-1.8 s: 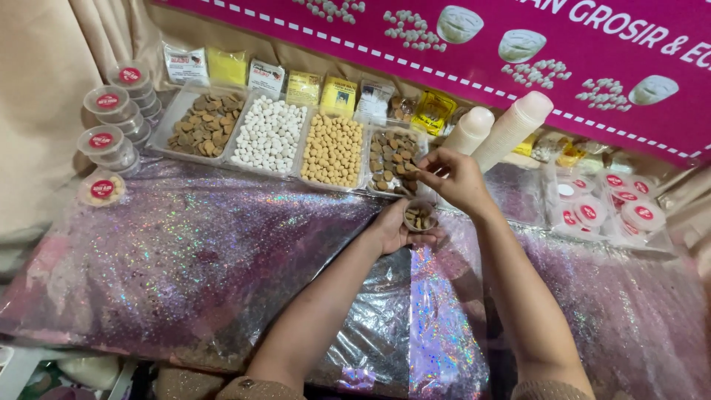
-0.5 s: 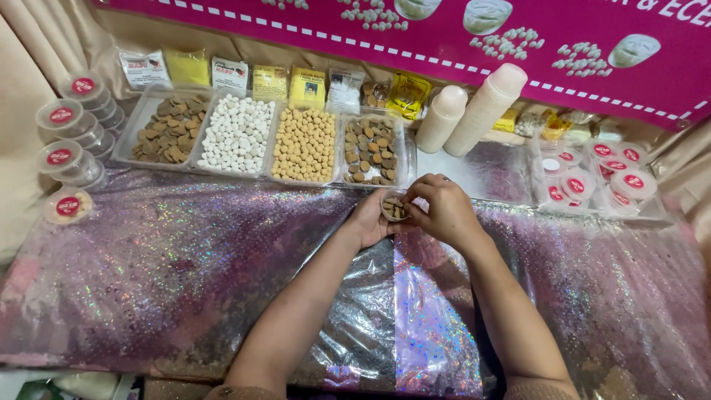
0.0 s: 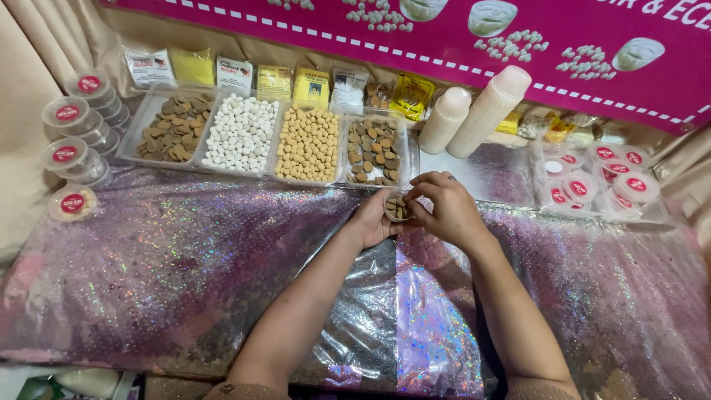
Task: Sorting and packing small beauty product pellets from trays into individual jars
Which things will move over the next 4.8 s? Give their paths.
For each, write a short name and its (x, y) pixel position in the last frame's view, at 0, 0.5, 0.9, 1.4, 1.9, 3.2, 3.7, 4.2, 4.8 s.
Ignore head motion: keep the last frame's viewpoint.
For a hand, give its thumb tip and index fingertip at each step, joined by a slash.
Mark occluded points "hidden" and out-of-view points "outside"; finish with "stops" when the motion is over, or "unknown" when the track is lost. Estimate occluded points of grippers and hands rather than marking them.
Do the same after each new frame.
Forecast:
pinch of brown pellets: hidden hidden hidden hidden (355, 142) (390, 202) (387, 203) (388, 205) hidden
right hand: (411, 203)/(413, 201) (422, 202)/(410, 200) (438, 187)/(424, 185) (377, 154)/(374, 150) (351, 147)/(350, 138) (392, 206)/(392, 196) (396, 205)/(393, 197) (399, 207)/(395, 202) (397, 223)/(390, 182)

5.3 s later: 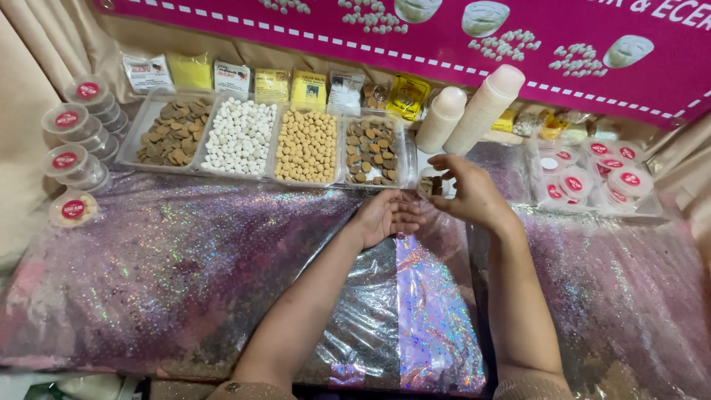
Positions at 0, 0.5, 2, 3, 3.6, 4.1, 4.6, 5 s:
clear lid with red label: hidden hidden (578, 186) (470, 164) (435, 181) (441, 172) (437, 178) (436, 178)
left hand: (401, 190)/(414, 201) (407, 197)/(417, 202) (424, 230)/(435, 196) (426, 231)/(434, 197) (425, 232)/(432, 197) stops
right hand: (432, 202)/(431, 160) (444, 193)/(446, 161) (561, 189)/(569, 189) (473, 177)/(475, 176) (439, 191)/(433, 175) (440, 184)/(440, 162) (435, 191)/(433, 173) (432, 188)/(431, 169)

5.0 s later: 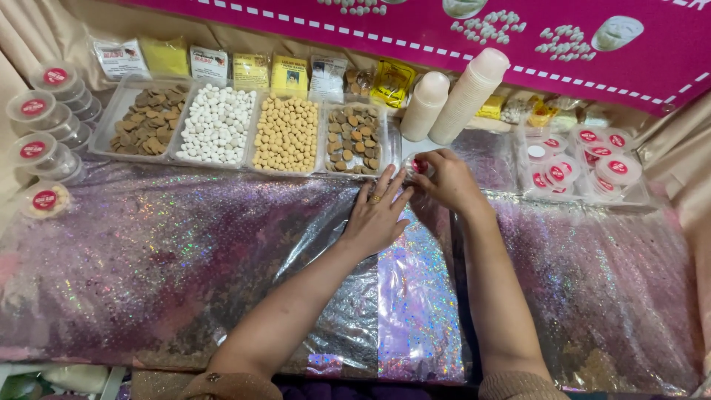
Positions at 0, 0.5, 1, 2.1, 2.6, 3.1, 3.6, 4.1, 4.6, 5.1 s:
small clear plastic jar: (419, 171) (420, 170) (417, 160) (386, 174) (382, 175) (382, 171) (187, 85) (19, 130) (34, 139) (38, 142)
clear lid with red label: (419, 167) (420, 166) (417, 156) (386, 170) (382, 171) (382, 167) (183, 79) (12, 124) (27, 134) (32, 136)
left hand: (406, 221)/(410, 190) (406, 221)/(409, 191) (402, 195)/(404, 183) (377, 172)/(373, 159) (370, 171)/(369, 161) (374, 163)/(371, 155) (166, 85)/(170, 86) (7, 136)/(13, 133) (14, 144)/(32, 143) outside/(0, 143)
right hand: (415, 177)/(414, 158) (413, 180)/(420, 161) (411, 174)/(434, 131) (391, 160)/(384, 152) (388, 170)/(381, 153) (385, 168)/(382, 149) (347, 198)/(349, 175) (326, 225)/(326, 215) stops

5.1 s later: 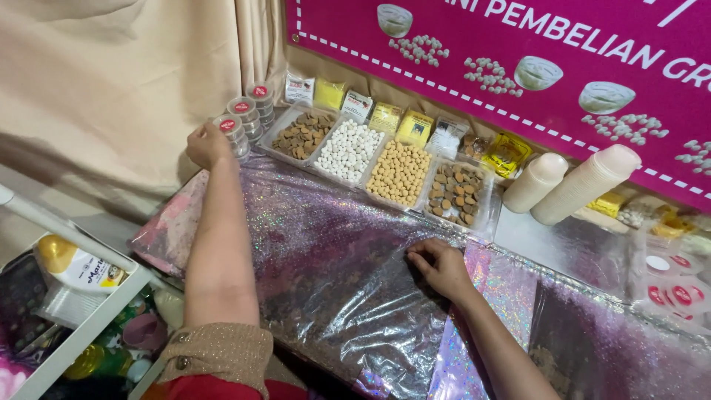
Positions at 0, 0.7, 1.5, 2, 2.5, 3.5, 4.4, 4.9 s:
small clear plastic jar: (619, 160) (619, 160) (619, 160) (617, 158) (624, 149) (632, 145) (631, 144) (648, 140)
left hand: (209, 123)/(209, 125) (496, 213)/(506, 202) (470, 346)/(482, 292) (472, 351)/(495, 303) stops
right hand: (409, 256)/(409, 251) (507, 208)/(507, 212) outside (632, 157)/(652, 145) (611, 147)/(646, 129) (629, 142)/(665, 114) (614, 151)/(642, 139) (634, 146)/(660, 134)

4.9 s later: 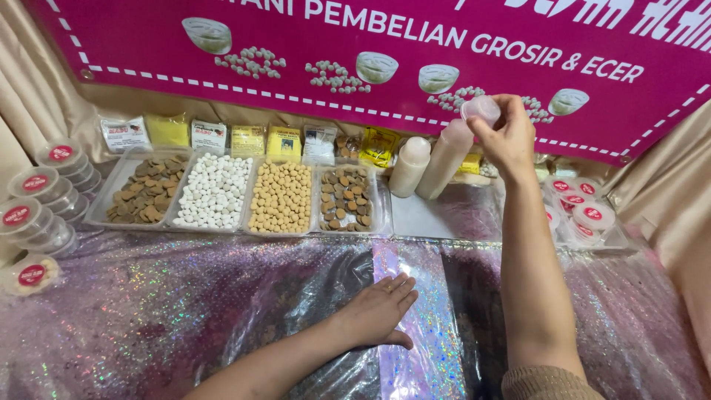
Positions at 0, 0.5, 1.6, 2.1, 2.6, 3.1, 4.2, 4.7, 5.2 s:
small clear plastic jar: (481, 111) (401, 218) hidden (385, 254) (386, 259) (376, 265) (368, 262) stops
left hand: (411, 349)/(417, 292) (397, 248)/(392, 216) (395, 267)/(398, 265) (391, 294)/(393, 290) (355, 247)/(358, 232) (330, 232)/(329, 219) (273, 205)/(279, 195) (288, 217)/(293, 205) (290, 218)/(294, 206)
right hand: (473, 120)/(488, 105) (401, 234)/(405, 197) (450, 130)/(456, 111) (450, 135)/(457, 113) (408, 258)/(400, 222) (369, 286)/(368, 250) unknown

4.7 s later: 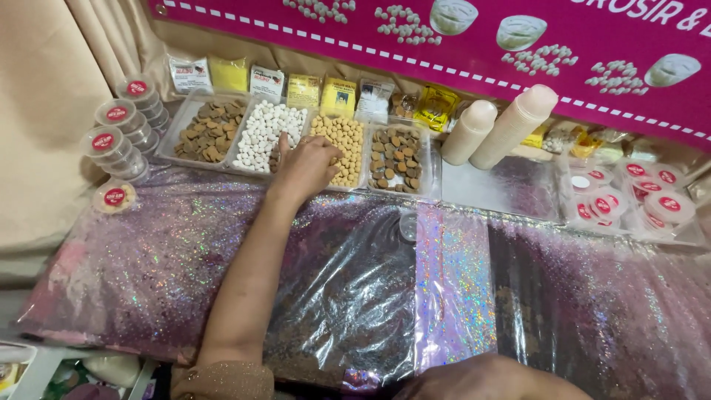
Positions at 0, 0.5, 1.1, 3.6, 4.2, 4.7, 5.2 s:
left hand: (335, 172)/(341, 162) (339, 174)/(343, 162) (339, 178)/(343, 162) (345, 167)/(346, 155) (345, 161)/(346, 149) (353, 173)/(352, 160) (344, 160)/(349, 150)

